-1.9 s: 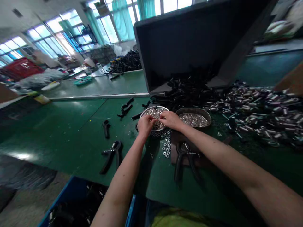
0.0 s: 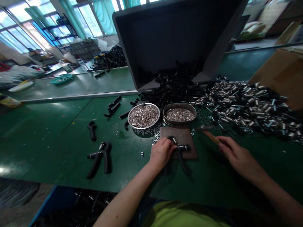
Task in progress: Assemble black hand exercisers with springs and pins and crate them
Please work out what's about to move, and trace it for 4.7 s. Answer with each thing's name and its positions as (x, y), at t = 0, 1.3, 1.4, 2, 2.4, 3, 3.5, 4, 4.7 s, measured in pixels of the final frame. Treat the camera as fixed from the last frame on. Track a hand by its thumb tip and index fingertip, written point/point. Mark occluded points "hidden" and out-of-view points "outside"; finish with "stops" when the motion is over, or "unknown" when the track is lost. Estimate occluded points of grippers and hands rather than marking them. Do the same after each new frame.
black hand exerciser: (178, 152) (173, 149) (174, 146) (177, 150) (177, 150) (177, 150) (179, 150) (179, 149) (180, 148)
wooden-handled hammer: (223, 146) (233, 155) hidden hidden hidden hidden hidden (240, 159) (215, 145)
left hand: (175, 146)/(173, 147) (175, 152)/(174, 145) (179, 155)/(177, 148) (171, 131)/(172, 128) unknown
right hand: (219, 144)/(213, 139) (227, 155)/(221, 149) (214, 138)/(209, 137) (185, 118)/(184, 118) (185, 122)/(184, 121) (181, 136)/(181, 137) (181, 138)/(180, 137) (230, 157)/(234, 155) (206, 143)/(197, 133)

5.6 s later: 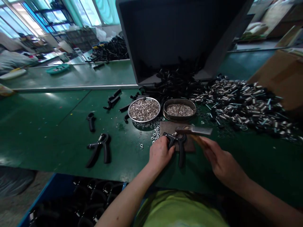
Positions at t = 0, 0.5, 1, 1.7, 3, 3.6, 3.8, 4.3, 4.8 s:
black hand exerciser: (177, 143) (106, 136) (98, 147) stops
wooden-handled hammer: (210, 150) hidden hidden hidden (241, 148) stops
long black exerciser handle: hidden hidden hidden (168, 87) (115, 133) (147, 139) (151, 140) (158, 150) (157, 148)
steel coil spring: hidden hidden hidden hidden (190, 141) (184, 145) (186, 145) (182, 146) (182, 145)
left hand: (173, 147)/(169, 144) (107, 140)/(105, 143) (136, 104)/(137, 104) (170, 93)/(169, 89) (124, 133)/(116, 127) (150, 137)/(150, 138) (149, 140)/(152, 140) (177, 149)/(176, 146) (176, 147)/(175, 143)

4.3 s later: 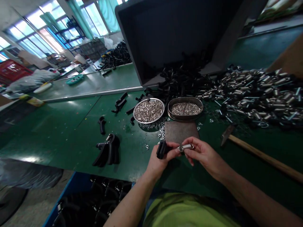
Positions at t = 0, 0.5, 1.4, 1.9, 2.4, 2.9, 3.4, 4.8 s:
long black exerciser handle: (161, 151) (161, 149) (183, 159) (181, 149) (189, 159) (178, 152) (184, 153) (176, 152)
steel coil spring: (187, 147) (186, 146) (189, 142) (190, 145) (192, 144) (177, 133) (184, 134) (171, 134)
left hand: (181, 150)/(180, 147) (180, 148)/(179, 144) (195, 150)/(190, 150) (191, 148)/(186, 150) (203, 161)/(194, 157) (181, 138)/(184, 147) (186, 139)/(187, 150) (173, 138)/(176, 143)
right hand: (183, 149)/(183, 147) (182, 149)/(182, 145) (188, 145)/(182, 141) (191, 147)/(184, 145) (193, 137)/(189, 137) (201, 119)/(201, 119) (190, 147)/(181, 140) (187, 142)/(184, 141)

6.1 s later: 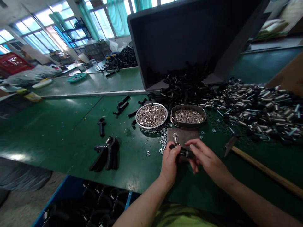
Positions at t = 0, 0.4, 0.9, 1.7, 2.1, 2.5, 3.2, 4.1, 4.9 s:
wooden-handled hammer: (260, 166) (260, 166) (260, 166) (260, 166) (260, 166) (260, 166) (260, 166) (260, 166) (266, 169)
long black exerciser handle: (180, 156) (174, 144) (180, 150) (180, 150) (178, 151) (180, 151) (172, 146) (177, 154) (183, 152)
steel coil spring: (176, 139) (175, 131) (178, 135) (183, 142) (184, 142) (185, 142) (183, 137) (181, 135) (190, 145)
left hand: (178, 145)/(178, 149) (180, 145)/(170, 139) (186, 158)/(178, 145) (185, 160)/(179, 145) (184, 158)/(178, 146) (185, 159)/(182, 142) (178, 140)/(173, 136) (177, 141)/(179, 139) (189, 163)/(182, 147)
right hand: (189, 149)/(185, 147) (184, 141)/(182, 146) (156, 119)/(156, 120) (182, 135)/(178, 137) (180, 145)/(177, 147) (194, 121)/(192, 122) (194, 115)/(192, 115) (186, 141)/(186, 142) (246, 158)/(247, 159)

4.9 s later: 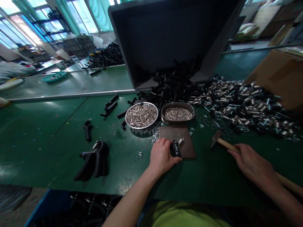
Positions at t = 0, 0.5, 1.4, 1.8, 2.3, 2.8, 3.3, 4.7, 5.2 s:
wooden-handled hammer: (246, 158) (221, 150) (236, 160) stops
long black exerciser handle: (174, 150) (174, 149) (180, 152) (189, 158) (177, 167) (182, 177) (181, 163) (178, 159) (178, 159)
black hooked exerciser handle: (88, 130) (88, 130) (88, 130) (86, 129) (152, 148) (167, 154) (169, 157) (164, 157) (164, 157)
steel coil spring: (181, 142) (181, 141) (186, 133) (190, 136) (176, 138) (178, 144) (176, 149) (171, 140) (171, 140)
left hand: (180, 160)/(173, 145) (180, 160)/(173, 144) (172, 147)/(169, 134) (89, 120)/(84, 119) (168, 158)/(161, 145) (188, 167)/(178, 153) (186, 169)/(170, 138) (146, 121)/(146, 122) (153, 125)/(150, 125)
right hand: (230, 150)/(231, 150) (203, 147)/(192, 139) (183, 145)/(179, 141) (190, 147)/(185, 143) (179, 147)/(174, 146) (181, 155)/(174, 155) (173, 151)/(172, 156) (151, 114)/(150, 115) (174, 133)/(171, 132)

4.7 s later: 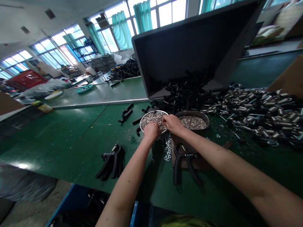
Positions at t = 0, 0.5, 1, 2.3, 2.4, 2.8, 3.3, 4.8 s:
wooden-handled hammer: (260, 175) (260, 175) (260, 175) (237, 176) (252, 179) (232, 178) (255, 167) hidden
long black exerciser handle: (192, 168) (192, 168) (192, 170) (192, 171) (191, 171) (190, 173) (171, 155) (178, 164)
black hooked exerciser handle: (177, 166) (177, 166) (176, 166) (176, 160) (176, 160) (175, 159) (187, 163) (195, 167)
left hand: (159, 128)/(159, 129) (167, 132)/(163, 132) (181, 151)/(179, 148) (180, 163)/(179, 152) (179, 161)/(181, 152) (178, 160)/(174, 151) (188, 160)/(187, 155) (182, 130)/(178, 129)
right hand: (164, 122)/(162, 122) (187, 142)/(184, 141) (181, 145)/(178, 147) (215, 165)/(205, 154) (228, 163)/(219, 151) (211, 165)/(197, 153) (234, 157)/(229, 150) (189, 143)/(189, 144)

